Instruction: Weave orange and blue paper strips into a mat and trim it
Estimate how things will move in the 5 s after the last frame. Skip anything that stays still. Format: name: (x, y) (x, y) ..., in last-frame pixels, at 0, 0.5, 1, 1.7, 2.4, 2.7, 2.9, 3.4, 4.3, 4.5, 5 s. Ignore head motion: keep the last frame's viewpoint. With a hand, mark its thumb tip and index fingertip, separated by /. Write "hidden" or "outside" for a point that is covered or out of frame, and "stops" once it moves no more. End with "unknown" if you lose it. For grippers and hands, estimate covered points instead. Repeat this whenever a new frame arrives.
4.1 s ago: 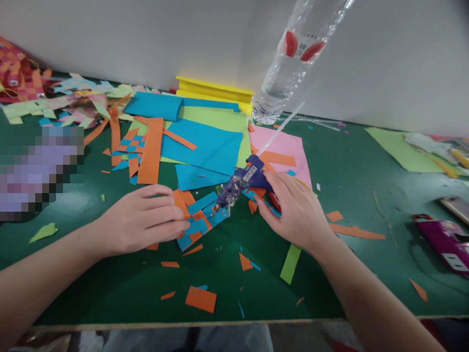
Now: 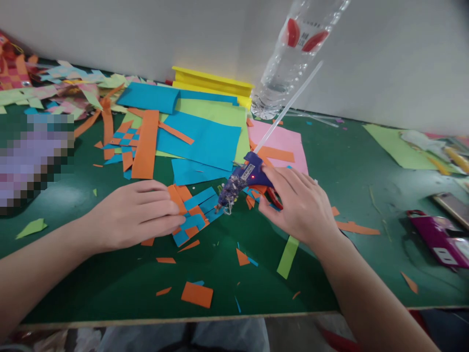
dark blue hot glue gun: (244, 176) (250, 175) (267, 165) (298, 144) (323, 124) (308, 125) (305, 121) (302, 128) stops
scissors with red and yellow handles: (270, 194) (270, 194) (270, 194) (270, 194) (270, 194) (270, 194) (270, 194) (270, 194) (278, 182) (280, 177) (257, 209)
left hand: (178, 222)/(181, 223) (177, 219)/(182, 221) (173, 210)/(191, 215) (171, 209)/(196, 213) (172, 212)/(192, 218) (172, 215)/(194, 219) (174, 219)/(195, 222) (170, 220)/(192, 220) (180, 228)/(173, 225) (183, 230)/(176, 225) (181, 227)/(181, 229)
right hand: (265, 191)/(262, 170) (270, 188)/(265, 168) (283, 181)/(279, 158) (294, 169)/(307, 141) (312, 141)/(318, 142) (304, 140)/(309, 140) (301, 137)/(307, 138) (301, 139)/(304, 134) (293, 194)/(291, 180) (293, 189)/(294, 172) (272, 206)/(265, 197)

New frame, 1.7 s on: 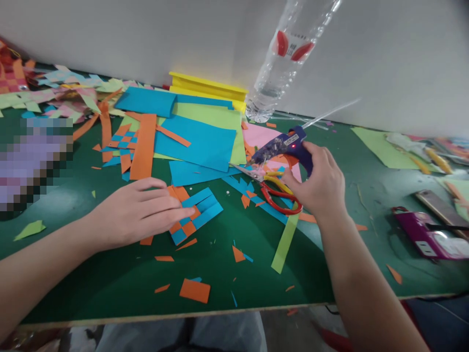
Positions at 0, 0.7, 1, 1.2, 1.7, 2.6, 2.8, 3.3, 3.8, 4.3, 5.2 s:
dark blue hot glue gun: (284, 146) (311, 127) (299, 129) (296, 125) (290, 132) stops
scissors with red and yellow handles: (271, 187) (271, 187) (271, 187) (271, 187) (271, 187) (272, 181) (273, 176) (253, 206) (256, 204) (252, 206) (263, 200)
left hand: (169, 208)/(193, 211) (170, 210)/(190, 216) (170, 214)/(191, 218) (173, 218)/(193, 220) (169, 219)/(189, 219) (179, 226)/(171, 224) (181, 229)/(174, 224) (179, 225)/(179, 229) (181, 228)/(170, 231) stops
right hand: (286, 169)/(297, 143) (304, 143)/(309, 144) (296, 142)/(301, 142) (293, 139)/(299, 140) (292, 141)/(295, 137) (286, 194)/(284, 180) (286, 188)/(286, 173) (266, 205)/(260, 196) (271, 199)/(260, 197) (267, 201)/(257, 198) (290, 200)/(270, 194)

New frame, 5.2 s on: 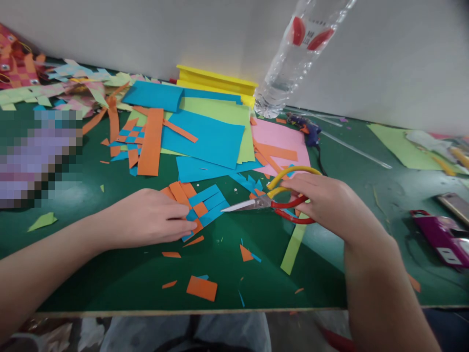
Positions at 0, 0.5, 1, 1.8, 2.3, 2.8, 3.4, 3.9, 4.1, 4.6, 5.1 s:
orange and blue woven paper mat: (199, 210) (199, 210) (199, 209) (198, 210) (199, 210) (196, 210) (198, 211) (204, 218) stops
scissors with red and yellow handles: (273, 198) (259, 205) (264, 202) (267, 201) (264, 200) (275, 174) stops
left hand: (186, 224)/(179, 227) (187, 224)/(178, 227) (190, 224)/(181, 228) (187, 228)/(185, 228) (187, 227)/(188, 226) (173, 181)/(172, 181) (188, 200)/(175, 187) (186, 198)/(185, 197) (182, 193)/(192, 193) (184, 196)/(188, 196) (181, 192)/(185, 193)
right hand: (302, 199)/(280, 193) (278, 199)/(264, 196) (279, 198)/(272, 195) (290, 198)/(276, 196) (284, 198)/(271, 193) (282, 186)/(285, 171) (284, 178)/(284, 168) (280, 179)/(280, 171) (280, 180)/(278, 172) (277, 182)/(277, 173) (275, 183)/(274, 174)

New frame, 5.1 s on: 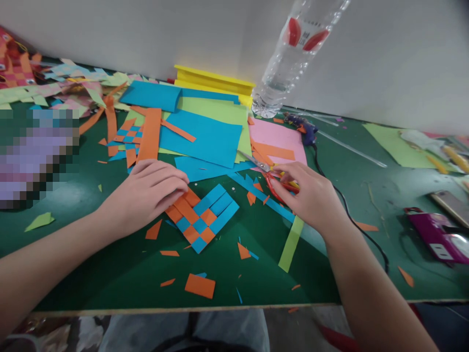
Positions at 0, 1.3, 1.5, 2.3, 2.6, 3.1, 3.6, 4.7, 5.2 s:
orange and blue woven paper mat: (202, 216) (200, 218) (201, 217) (219, 184) (217, 188) (210, 179) (214, 184) (209, 190) (209, 194)
left hand: (179, 191)/(183, 192) (182, 187)/(199, 193) (188, 188)/(207, 196) (210, 180)/(201, 182) (209, 188)/(194, 197) (198, 178)/(188, 188) (202, 184)/(193, 193) (206, 194)/(201, 197) (206, 194)/(194, 206)
right hand: (272, 181)/(272, 172) (221, 200)/(216, 180) (200, 213)/(202, 197) (224, 174)/(227, 176) (221, 181)/(230, 186) (216, 198)/(220, 179) (216, 203)/(218, 190) (217, 197)/(218, 197) (218, 201)/(217, 204)

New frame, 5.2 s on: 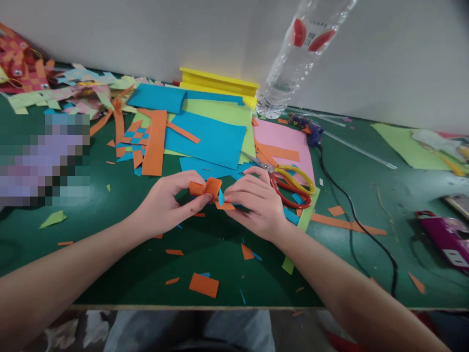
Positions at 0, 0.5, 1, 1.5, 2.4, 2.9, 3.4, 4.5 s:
left hand: (210, 195)/(199, 206) (210, 195)/(202, 204) (210, 196)/(199, 210) (212, 203)/(207, 206) (209, 195)/(202, 200) (202, 184)/(189, 199) (204, 188)/(193, 200) (210, 200)/(209, 177)
right hand: (223, 202)/(221, 205) (222, 202)/(220, 206) (222, 206)/(216, 206) (216, 223)/(221, 224) (232, 214)/(226, 200) (246, 175)/(245, 184) (228, 200)/(220, 177) (220, 205)/(223, 206)

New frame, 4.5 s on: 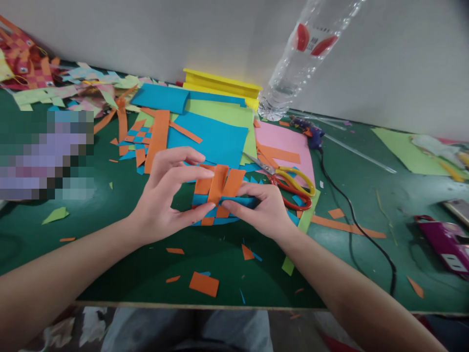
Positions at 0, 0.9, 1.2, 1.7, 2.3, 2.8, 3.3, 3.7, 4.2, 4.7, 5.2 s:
orange and blue woven paper mat: (218, 196) (213, 213) (212, 218) (214, 210) (215, 207) (215, 206) (223, 190) (218, 189) (217, 193) (216, 195) (215, 191)
left hand: (212, 199)/(213, 177) (178, 174)/(212, 193) (182, 185)/(217, 204) (214, 231)/(232, 207) (215, 220)/(222, 201) (213, 215)/(218, 202) (216, 207)/(216, 195) (218, 199)/(217, 193) (218, 200)/(219, 200) (219, 203)/(223, 193) (215, 199)/(211, 201)
right hand: (221, 204)/(225, 206) (221, 224)/(229, 226) (220, 227)/(229, 227) (223, 222)/(227, 222) (223, 217)/(227, 218) (221, 217)/(225, 218) (226, 202)/(228, 204) (224, 204)/(237, 184) (231, 207)/(237, 171) (227, 212)/(221, 191) (230, 210)/(224, 187)

